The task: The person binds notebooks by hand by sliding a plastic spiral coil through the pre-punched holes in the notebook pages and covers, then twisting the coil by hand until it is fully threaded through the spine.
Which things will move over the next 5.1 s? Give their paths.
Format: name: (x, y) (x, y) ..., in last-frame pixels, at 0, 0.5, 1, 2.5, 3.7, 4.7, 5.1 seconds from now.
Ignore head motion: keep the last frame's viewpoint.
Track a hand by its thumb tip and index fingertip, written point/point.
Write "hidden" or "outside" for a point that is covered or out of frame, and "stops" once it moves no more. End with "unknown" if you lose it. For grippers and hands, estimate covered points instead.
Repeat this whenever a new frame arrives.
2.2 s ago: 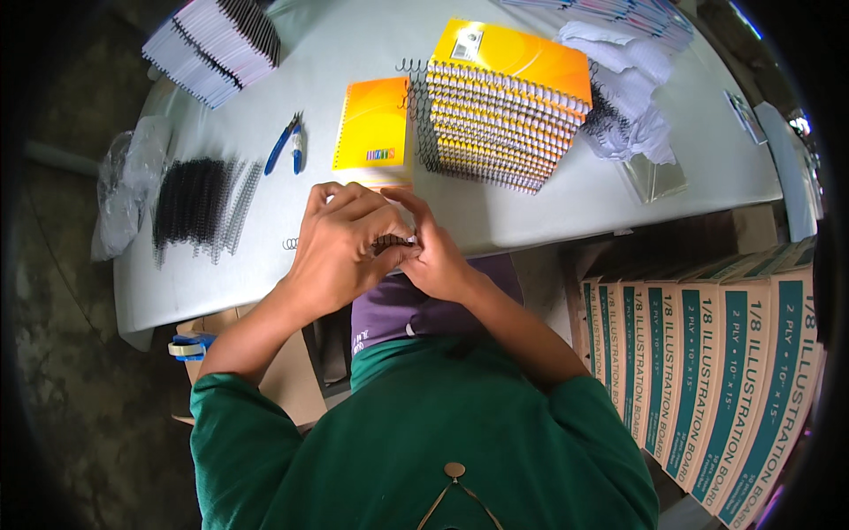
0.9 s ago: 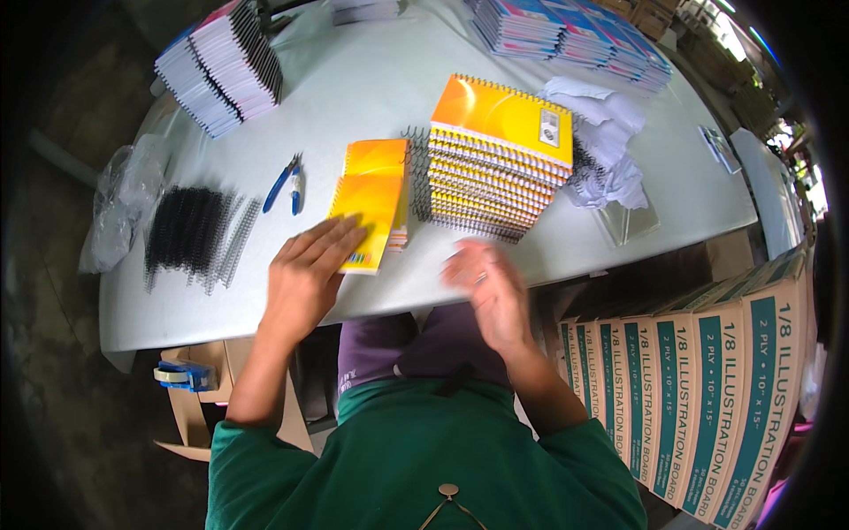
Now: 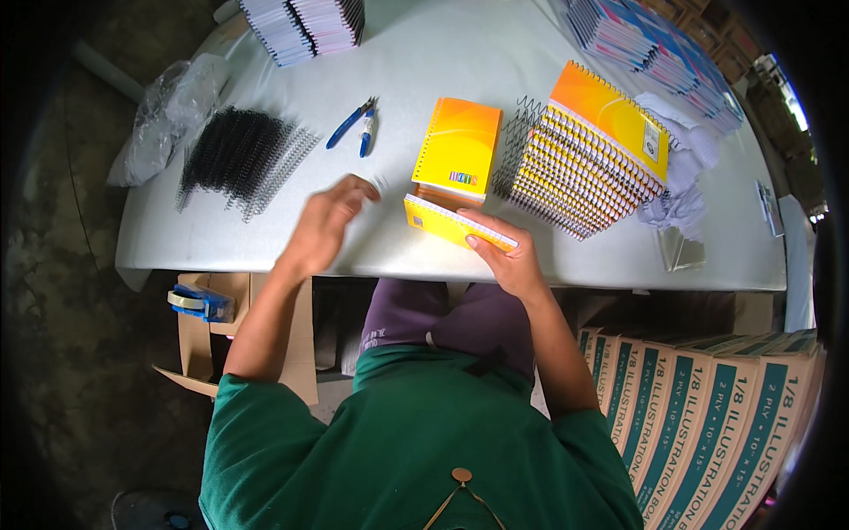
yellow-orange notebook: (459, 225) (457, 228) (443, 240) (416, 261) (428, 248) (672, 104) (623, 115)
black spiral coil: (369, 188) (393, 196) (359, 188) (377, 224) (407, 234) (662, 100) (600, 127)
left hand: (359, 193)/(369, 203) (392, 195)/(387, 197) (413, 238)/(394, 168) (430, 287)/(366, 202) (458, 274)/(464, 243) (605, 68)/(585, 5) (532, 71)/(530, 83)
right hand: (471, 240)/(461, 216) (468, 241)/(458, 217) (456, 254)/(450, 226) (439, 270)/(426, 248) (433, 260)/(458, 199) (699, 177)/(711, 165) (665, 177)/(679, 147)

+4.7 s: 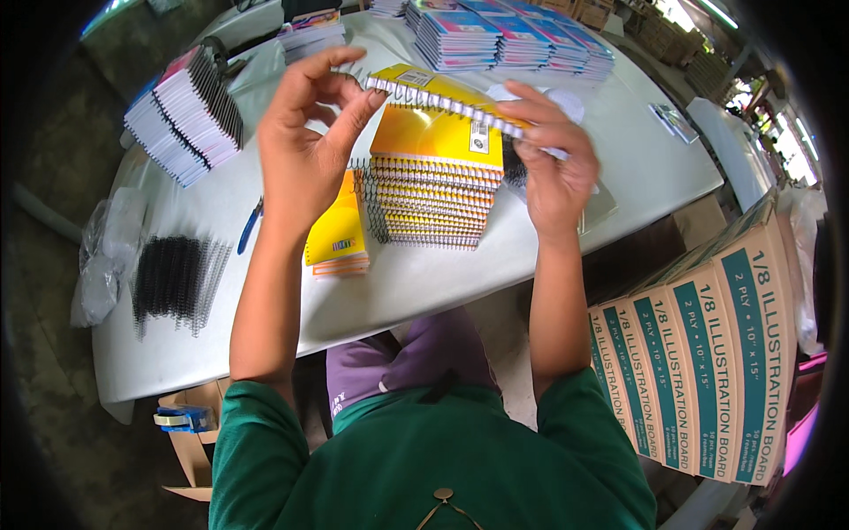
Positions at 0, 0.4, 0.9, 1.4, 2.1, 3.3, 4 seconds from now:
yellow-orange notebook: (458, 101) (445, 129) stops
yellow-orange notebook: (336, 225) (336, 225) (336, 225) (355, 333) (356, 286) (342, 297) (332, 324)
black spiral coil: (444, 105) (428, 151) (428, 158) stops
black spiral coil: hidden hidden hidden hidden (217, 259) (282, 297) (280, 318)
left hand: (386, 109)/(354, 64) (355, 134)/(362, 143) (357, 113)/(365, 135) (329, 367)/(348, 338) (227, 268)/(227, 262) (292, 311)/(290, 286) (328, 339)/(266, 290)
right hand: (517, 146)/(517, 130) (501, 162)/(512, 127) (486, 167)/(515, 137) (409, 289)/(366, 314) (374, 291)/(360, 276) (356, 306)/(341, 288) (358, 327)/(333, 314)

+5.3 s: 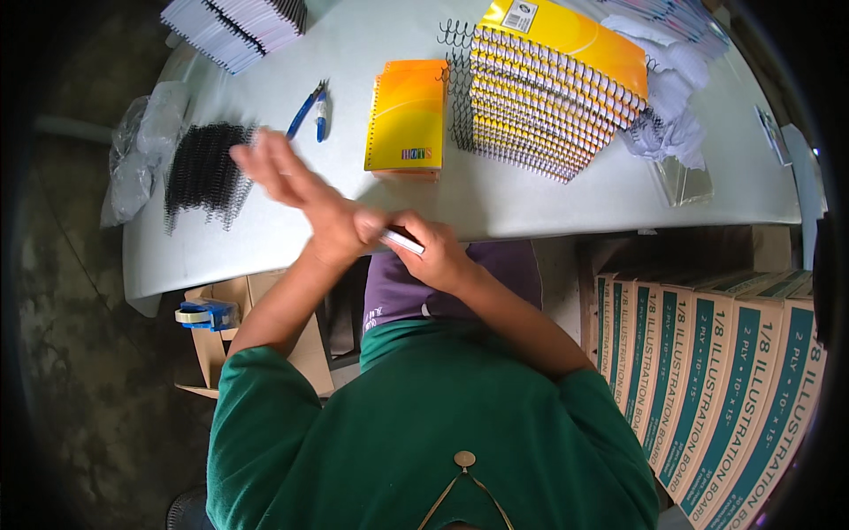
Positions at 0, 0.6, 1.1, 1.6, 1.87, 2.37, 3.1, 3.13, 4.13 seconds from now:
yellow-orange notebook: (387, 235) (385, 228) (389, 220) (389, 211) (401, 223) hidden (567, 37) stops
yellow-orange notebook: (406, 121) (406, 121) (406, 121) (406, 121) (406, 121) (406, 121) (403, 119) (400, 129) (428, 199)
black spiral coil: (325, 205) (350, 210) (366, 213) (371, 204) (378, 212) outside (579, 10) stops
left hand: (413, 239)/(307, 147) (440, 241)/(383, 154) (426, 235)/(432, 206) (428, 233)/(432, 210) (430, 223)/(429, 186) outside (406, 163)/(414, 123) (400, 177)/(410, 138) (350, 191)/(349, 201)
right hand: (387, 242)/(388, 216) (394, 237)/(380, 210) (406, 228)/(397, 208) (405, 224)/(403, 211) (413, 225)/(413, 194) (719, 107)/(710, 77) (603, 192)/(613, 148) (579, 196)/(571, 160) (443, 208)/(432, 186)

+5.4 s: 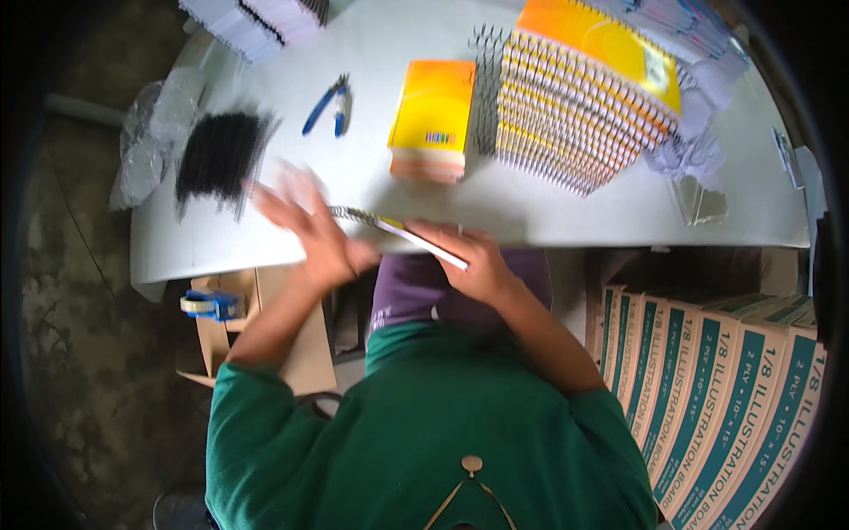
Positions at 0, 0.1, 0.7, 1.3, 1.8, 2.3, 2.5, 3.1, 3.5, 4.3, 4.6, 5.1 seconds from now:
yellow-orange notebook: (414, 238) (399, 246) (405, 245) (413, 219) (411, 196) (416, 214) (542, 193) (600, 41) stops
yellow-orange notebook: (432, 107) (432, 107) (432, 107) (432, 107) (432, 107) (432, 107) (432, 107) (432, 107) (432, 107) (431, 218) (432, 204) (437, 195)
black spiral coil: (338, 212) (330, 213) (346, 211) (394, 205) (407, 182) (416, 209) (539, 177) (586, 65) stops
black spiral coil: hidden hidden hidden hidden hidden hidden hidden hidden hidden hidden (256, 138) (374, 176)
left hand: (367, 248)/(315, 198) (378, 243)/(290, 178) (423, 265)/(368, 179) (473, 261)/(462, 190) (453, 221)/(463, 200) (455, 230)/(464, 200) (463, 177)/(473, 128) outside/(498, 34) (443, 108)/(435, 68) (283, 151)/(263, 151) (268, 141)/(264, 132) (373, 176)/(367, 183)
right hand: (433, 247)/(409, 222) (426, 252)/(401, 228) (424, 250)/(403, 224) (423, 243)/(415, 213) (424, 214)/(427, 196) (434, 223)/(434, 200) (573, 215)/(611, 165) (653, 99)/(683, 77) (656, 189)/(681, 162) (466, 213)/(454, 192) (457, 209)/(442, 185) (457, 206)/(445, 180)

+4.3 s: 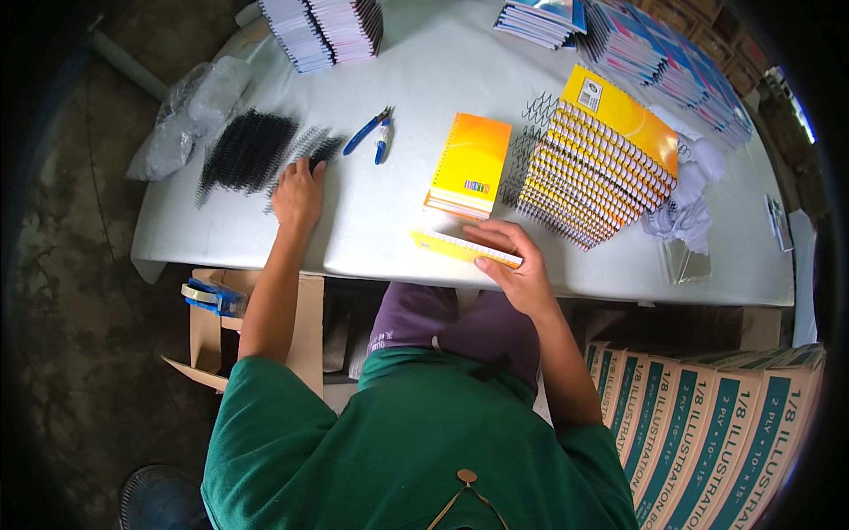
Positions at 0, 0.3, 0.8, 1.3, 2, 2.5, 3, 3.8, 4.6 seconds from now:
yellow-orange notebook: (464, 249) (466, 237) (470, 231) (464, 237) (447, 260) (441, 263) (435, 256) (446, 248) (435, 248)
black spiral coil: hidden (304, 144) (410, 205) (389, 204) (379, 223) (375, 225) (371, 227) (398, 220) (410, 215)
left hand: (319, 164)/(299, 159) (316, 150)/(311, 141) (411, 205)/(401, 210) (406, 217)/(417, 192) (420, 238)/(415, 198) (425, 316)/(409, 252) (427, 280)/(375, 197) (450, 270)/(441, 229) (479, 259)/(469, 229)
right hand: (485, 252)/(478, 233) (478, 247)/(469, 224) (477, 246)/(471, 221) (472, 250)/(467, 229) (464, 262)/(454, 245) (449, 272)/(433, 253) (437, 272)/(424, 250) (433, 273)/(431, 248) (468, 255)/(466, 241)

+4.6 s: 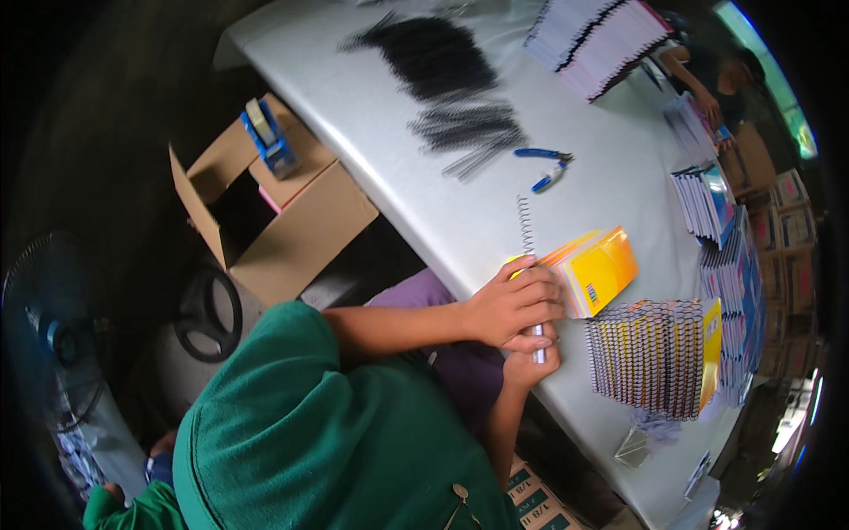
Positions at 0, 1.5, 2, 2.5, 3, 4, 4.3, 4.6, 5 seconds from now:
yellow-orange notebook: (533, 307) (530, 293) (514, 291) (524, 284) (539, 288) (716, 365) (711, 352) stops
black spiral coil: (529, 258) (541, 249) (529, 267) (535, 273) (557, 285) (729, 359) (725, 348) stops
left hand: (547, 341)/(560, 314) (502, 343)/(553, 267) (503, 367)/(554, 323) (526, 324)/(549, 323) (542, 331)/(565, 326) (705, 367)/(720, 352) (717, 289)/(699, 282) (574, 299)/(619, 268) (542, 268)/(580, 273)
right hand: (534, 325)/(539, 311) (520, 303)/(533, 282) (506, 310)/(520, 289) (510, 304)/(515, 293) (519, 298)/(521, 293) (710, 424)/(717, 409) (697, 396)/(710, 392) (645, 439)/(665, 431) (580, 338)/(533, 302)

